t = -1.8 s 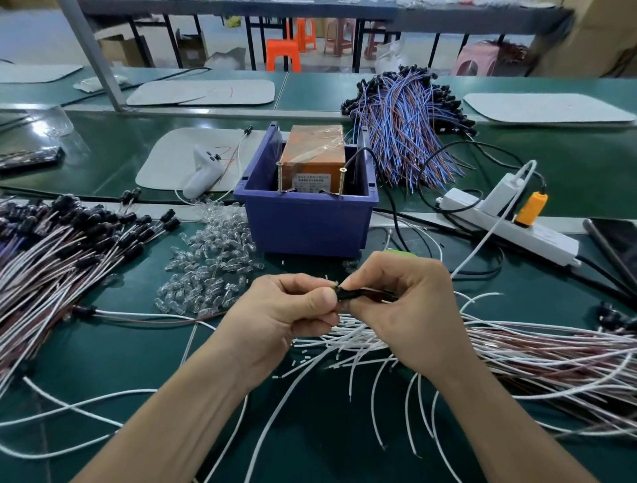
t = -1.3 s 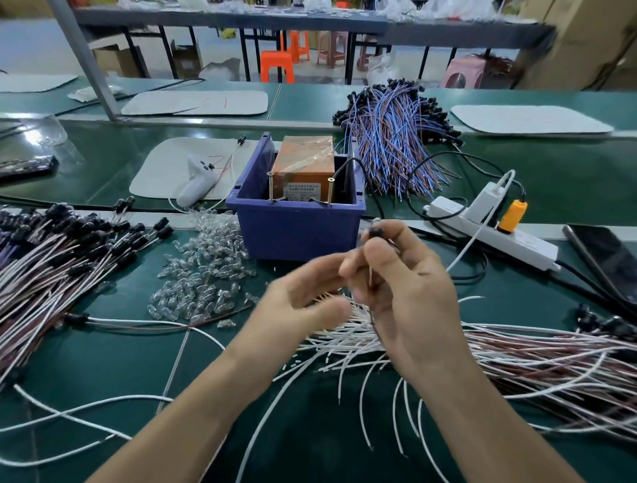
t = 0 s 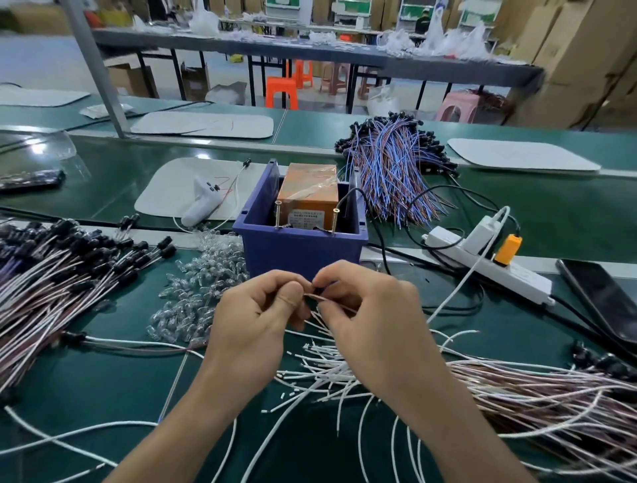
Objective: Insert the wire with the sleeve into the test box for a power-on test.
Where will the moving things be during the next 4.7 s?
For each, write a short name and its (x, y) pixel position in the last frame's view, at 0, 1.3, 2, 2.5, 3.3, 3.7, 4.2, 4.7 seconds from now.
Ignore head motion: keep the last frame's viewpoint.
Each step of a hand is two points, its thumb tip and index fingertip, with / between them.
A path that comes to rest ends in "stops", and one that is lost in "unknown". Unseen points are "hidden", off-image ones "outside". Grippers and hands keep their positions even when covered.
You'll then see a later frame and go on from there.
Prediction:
white and brown wire pair with black socket: (317, 298) (341, 301) (295, 328) stops
left hand: (296, 283)/(314, 285) (237, 263)/(256, 242) (263, 256)/(271, 292) (252, 254)/(265, 287) (250, 254)/(261, 285) (252, 253)/(263, 281) (268, 257)/(274, 282) (274, 258)/(280, 286)
right hand: (320, 302)/(312, 287) (358, 288)/(355, 295) (351, 241)/(356, 247) (347, 230)/(358, 242) (339, 229)/(352, 242) (345, 226)/(355, 241) (348, 225)/(359, 242) (347, 226)/(360, 245)

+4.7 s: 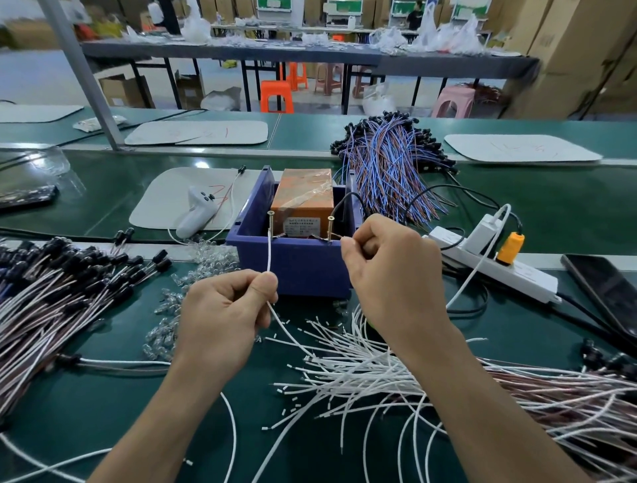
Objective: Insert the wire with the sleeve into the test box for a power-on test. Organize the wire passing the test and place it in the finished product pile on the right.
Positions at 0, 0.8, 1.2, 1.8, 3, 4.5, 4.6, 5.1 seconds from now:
white and brown wire pair with black socket: (295, 342) (256, 260) (222, 353) (218, 289) (215, 174) (242, 186) stops
left hand: (269, 270)/(276, 299) (264, 276)/(279, 289) (123, 243)/(121, 257) (209, 260)/(236, 259) (208, 193)/(218, 194) (77, 307)/(97, 272) (77, 309)/(89, 276) (77, 303)/(85, 282)
right hand: (343, 234)/(358, 253) (262, 291)/(281, 299) (254, 371)/(281, 412) (214, 299)/(203, 299) (234, 149)/(228, 140) (122, 275)/(113, 276) (123, 274)/(111, 276) (105, 284)/(90, 284)

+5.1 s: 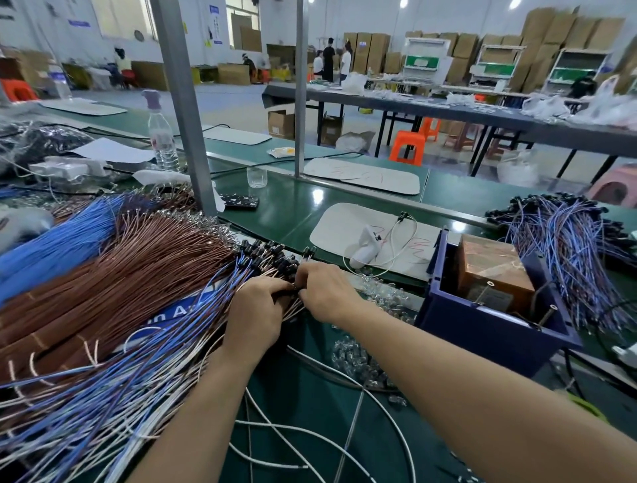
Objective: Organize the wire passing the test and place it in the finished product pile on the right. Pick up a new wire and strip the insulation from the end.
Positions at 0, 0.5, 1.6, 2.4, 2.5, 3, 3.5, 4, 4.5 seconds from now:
white and brown wire pair with black socket: (292, 289) (304, 268) (547, 379) (554, 431) (539, 422) (515, 403) (494, 451) (546, 399) (490, 417)
left hand: (285, 298)/(294, 284) (288, 284)/(289, 288) (517, 376)/(532, 380) (502, 390)/(472, 409) (521, 410)/(503, 405) (495, 384)/(499, 374) (502, 369)/(497, 356) (472, 340)/(453, 341) (441, 330)/(464, 354)
right hand: (306, 290)/(295, 286) (360, 253)/(340, 247) (570, 386)/(574, 396) (603, 391)/(607, 411) (580, 393)/(577, 411) (523, 424)/(526, 439) (493, 473)/(490, 468) (532, 408)/(545, 449) (504, 417)/(514, 463)

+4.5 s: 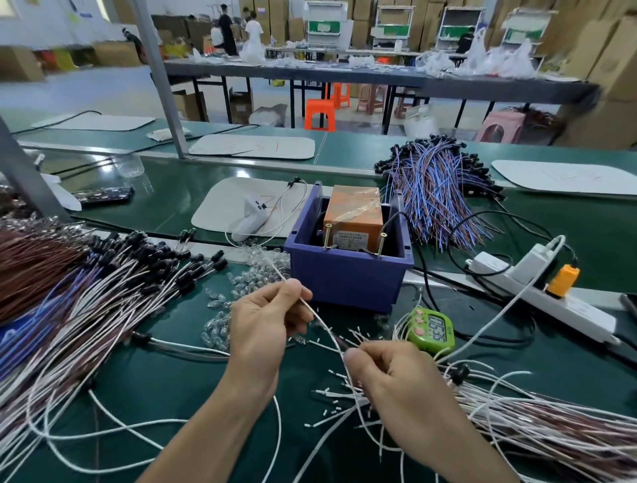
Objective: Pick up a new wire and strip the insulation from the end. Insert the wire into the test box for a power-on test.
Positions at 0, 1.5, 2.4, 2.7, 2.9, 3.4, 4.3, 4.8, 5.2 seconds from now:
white and brown wire pair with black socket: (338, 349) (356, 382) (352, 354) (353, 356) (352, 355) (356, 354) (359, 368) (355, 371) (404, 322)
left hand: (295, 281)/(313, 298) (316, 285)/(315, 315) (325, 287)/(326, 319) (325, 287)/(327, 319) (325, 287)/(327, 320) (331, 287)/(331, 318) (345, 301)/(337, 331) (320, 281)/(331, 273) (360, 314)/(359, 277)
right hand: (346, 346)/(360, 383) (418, 268)/(429, 282) (419, 250)/(426, 267) (415, 250)/(420, 265) (417, 248)/(422, 264) (422, 251)/(429, 266) (424, 277)/(430, 291) (319, 340)/(336, 324) (375, 283)/(373, 279)

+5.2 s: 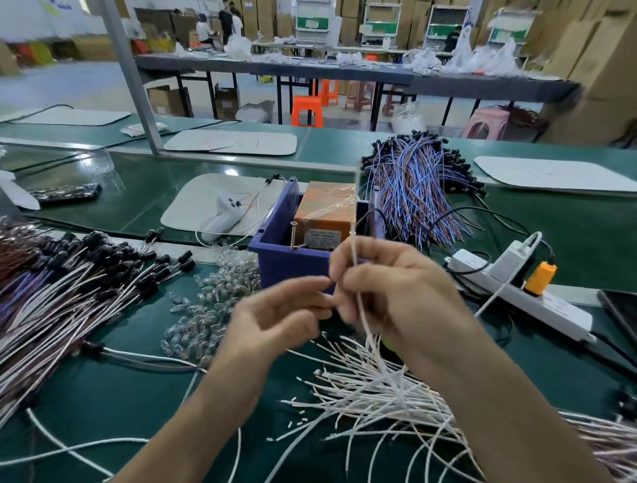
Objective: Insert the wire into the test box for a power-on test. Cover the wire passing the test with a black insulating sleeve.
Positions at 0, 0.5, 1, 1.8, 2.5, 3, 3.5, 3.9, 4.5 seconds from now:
white and brown wire pair with black socket: (366, 329) (369, 325) (389, 364) (320, 325) (310, 339) (310, 338) (310, 337) (311, 340) (307, 357)
left hand: (319, 321)/(323, 279) (336, 333)/(348, 325) (338, 348)/(349, 351) (308, 307)/(305, 335) (309, 320)/(279, 366) (306, 315)/(284, 365) (301, 310)/(289, 362) (305, 327)/(286, 366) (314, 325)/(318, 313)
right hand: (337, 285)/(332, 282) (443, 231)/(449, 224) (518, 204)/(553, 178) (297, 341)/(292, 318) (306, 343)/(299, 357) (303, 340)/(294, 350) (306, 342)/(298, 346) (308, 344)/(295, 350) (302, 364)/(308, 377)

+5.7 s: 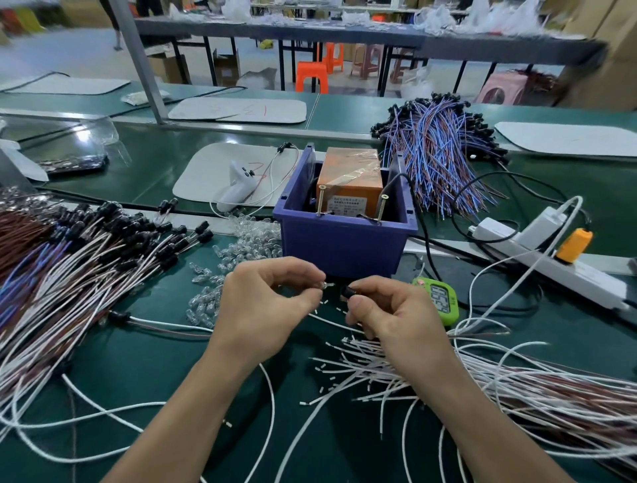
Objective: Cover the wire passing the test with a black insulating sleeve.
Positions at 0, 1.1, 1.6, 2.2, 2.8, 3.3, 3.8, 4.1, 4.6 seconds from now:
white and brown wire pair with black socket: (350, 295) (345, 297) (353, 302) (376, 295) (366, 299) (359, 306) (355, 315) (350, 322) (350, 319)
small clear glass bulb: hidden hidden (328, 282) (352, 288) (355, 298) (348, 305) (344, 314) hidden hidden
left hand: (317, 292)/(326, 274) (244, 265)/(247, 259) (328, 288)/(336, 271) (357, 295)/(346, 278) (362, 305)/(356, 280) (352, 310)/(352, 291) (351, 325)/(348, 301) (348, 329)/(343, 311) (346, 335)/(340, 311)
right hand: (347, 297)/(342, 294) (345, 302)/(339, 297) (345, 316)/(342, 296) (375, 307)/(359, 291) (355, 318)/(351, 297) (348, 322)/(342, 300) (344, 329)/(340, 312) (343, 336)/(338, 318) (341, 330)/(339, 318)

